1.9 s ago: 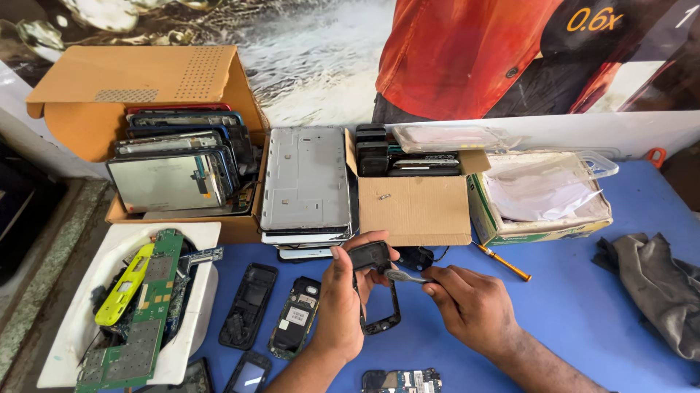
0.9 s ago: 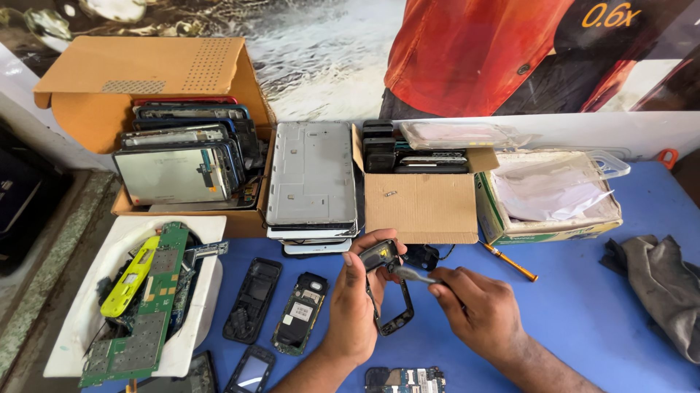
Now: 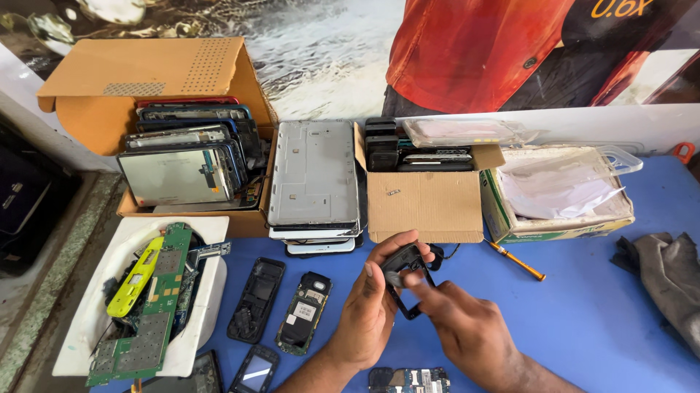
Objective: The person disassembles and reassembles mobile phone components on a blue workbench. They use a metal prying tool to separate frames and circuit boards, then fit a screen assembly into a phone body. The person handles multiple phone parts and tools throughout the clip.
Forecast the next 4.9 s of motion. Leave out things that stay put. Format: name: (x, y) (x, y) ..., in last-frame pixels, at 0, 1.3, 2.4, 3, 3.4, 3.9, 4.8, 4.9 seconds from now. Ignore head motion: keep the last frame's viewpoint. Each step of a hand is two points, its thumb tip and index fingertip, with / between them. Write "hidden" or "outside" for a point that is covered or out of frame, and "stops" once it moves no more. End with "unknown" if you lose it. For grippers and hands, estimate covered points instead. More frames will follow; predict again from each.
gray brush-like hand tool: (407, 283) (407, 277) (417, 300) (417, 292) (421, 287) (423, 287) (426, 277) (429, 275)
left hand: (365, 262)/(414, 238) (351, 252)/(396, 229) (351, 260)/(404, 239) (351, 251)/(408, 242) (351, 250)/(408, 239) (352, 247)/(410, 240) (352, 243)/(405, 239) (351, 241)/(401, 236)
right hand: (433, 310)/(414, 274) (448, 307)/(413, 279) (435, 318)/(412, 297) (449, 311)/(414, 289) (454, 308)/(421, 286) (460, 311)/(422, 285) (469, 306)/(427, 274) (467, 299)/(429, 271)

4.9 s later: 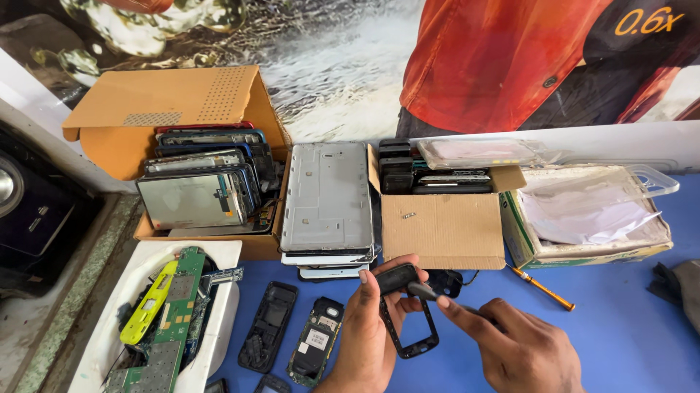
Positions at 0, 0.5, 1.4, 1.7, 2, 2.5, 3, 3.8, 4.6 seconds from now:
black plastic phone frame: (407, 309) (400, 310) (390, 301) (392, 302) (397, 309) (396, 308) (391, 304) (379, 302) (363, 301)
gray brush-like hand tool: (443, 301) (439, 300) (429, 329) (430, 330) (434, 317) (434, 303) (433, 334) (417, 339) (424, 329)
left hand: (361, 268)/(414, 261) (352, 269)/(403, 256) (358, 268)/(405, 259) (362, 268)/(408, 260) (366, 269)/(412, 264) (363, 268)/(411, 263) (358, 263)/(406, 260) (323, 272)/(386, 252) (295, 272)/(355, 266)
right hand: (484, 327)/(442, 298) (478, 325)/(443, 302) (473, 342)/(427, 330) (469, 344)/(432, 333) (473, 332)/(436, 318) (474, 317)/(442, 300) (474, 345)/(434, 333) (450, 353)/(421, 339) (436, 336)/(444, 331)

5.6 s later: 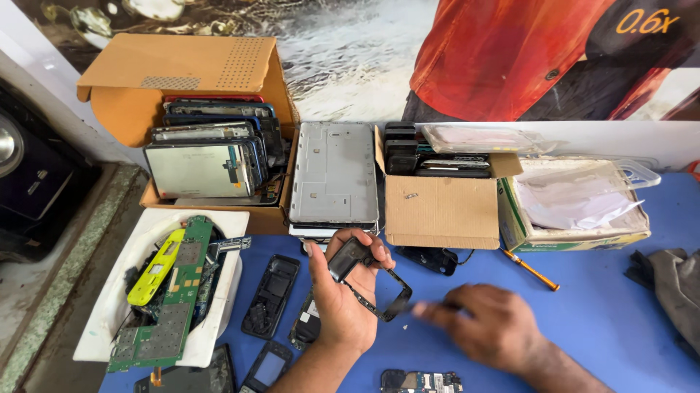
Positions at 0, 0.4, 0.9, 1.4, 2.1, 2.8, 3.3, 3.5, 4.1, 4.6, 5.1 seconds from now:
black plastic phone frame: (369, 277) (369, 275) (364, 280) (390, 285) (402, 281) (403, 275) (374, 270) (371, 271) (375, 279) (391, 292) (360, 331)
gray brush-like hand tool: (418, 308) (410, 313) (432, 293) (402, 317) (410, 299) (407, 302) (417, 291) (437, 275) (443, 267) (448, 301) (436, 345)
left hand: (307, 245)/(364, 246) (306, 244)/(363, 246) (297, 243)/(357, 246) (342, 245)/(386, 250) (359, 251)/(392, 250) (359, 248)/(390, 246) (322, 233)/(352, 245) (319, 233)/(348, 242) (334, 238)/(361, 252) (358, 244)/(388, 258) (288, 280)/(321, 285)
right hand: (430, 317)/(427, 307) (442, 317)/(420, 310) (441, 303)/(436, 295) (441, 330)/(411, 315) (442, 321)/(416, 296) (438, 325)/(409, 303) (450, 304)/(425, 289) (457, 291)/(439, 273) (467, 285)/(445, 266) (470, 312)/(453, 300) (461, 347)/(443, 343)

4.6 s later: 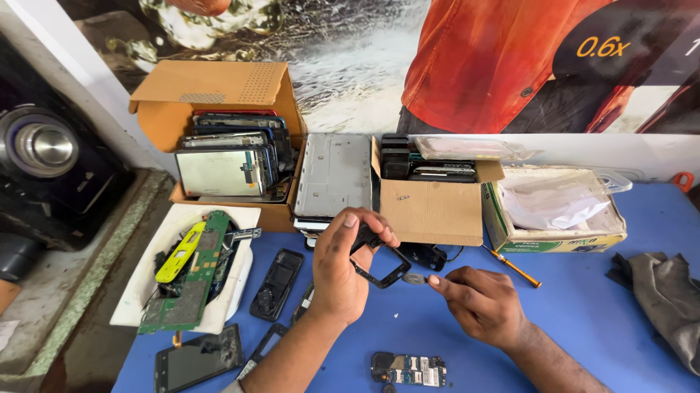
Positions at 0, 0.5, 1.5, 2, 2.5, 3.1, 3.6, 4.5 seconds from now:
black plastic phone frame: (375, 258) (350, 288) (350, 332) (357, 326) (366, 320) (376, 322) stops
gray brush-like hand tool: (430, 281) (416, 313) (417, 272) (413, 275) (401, 297) (398, 303) (404, 298) (397, 300)
left hand: (350, 218)/(374, 232) (294, 244)/(320, 250) (376, 354)/(329, 321) (369, 349)/(326, 315) (371, 342)/(336, 303) (378, 347)/(350, 303) stops
right hand: (449, 292)/(432, 276) (438, 318)/(420, 308) (440, 293)/(420, 269) (435, 295)/(415, 273) (430, 311)/(402, 295) (430, 312)/(398, 304) (439, 308)/(402, 296) (430, 310)/(397, 300)

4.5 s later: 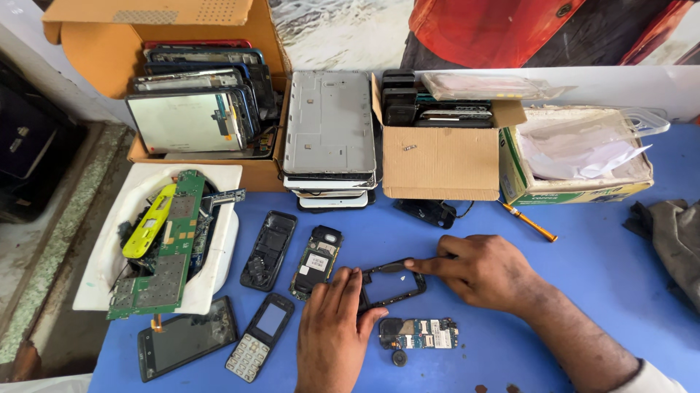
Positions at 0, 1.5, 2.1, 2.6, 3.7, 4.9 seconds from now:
black plastic phone frame: (387, 285) (380, 282) (375, 281) (376, 282) (369, 279) (360, 284)
gray brush-like hand tool: (407, 265) (424, 254) (429, 270) (432, 275) (442, 276) (446, 229)
left hand: (386, 313)/(354, 272) (381, 311)/(338, 262) (374, 311)/(339, 265) (378, 311)/(337, 264) (373, 304)/(324, 265) (376, 304)/(328, 295)
right hand: (443, 274)/(407, 266) (465, 263)/(426, 253) (465, 277)/(424, 267) (466, 281)/(423, 274) (472, 281)/(451, 280) (471, 249)/(449, 226)

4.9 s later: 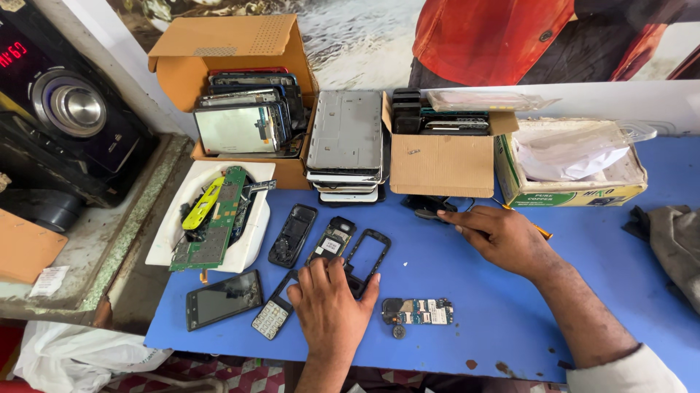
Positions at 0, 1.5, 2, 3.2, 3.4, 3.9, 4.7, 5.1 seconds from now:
gray brush-like hand tool: (440, 216) (438, 224) (437, 224) (437, 225) (431, 244) (412, 266) stops
left hand: (376, 277)/(336, 266) (405, 337)/(395, 312) (404, 340)/(403, 319) (415, 338)/(401, 311) (412, 334)/(401, 313) (414, 324)/(399, 311) (391, 296)/(385, 285) (381, 305)/(384, 286)
right hand: (462, 234)/(442, 213) (455, 236)/(441, 218) (453, 236)/(441, 220) (452, 237)/(441, 219) (443, 272)/(427, 238) (427, 311)/(403, 257) stops

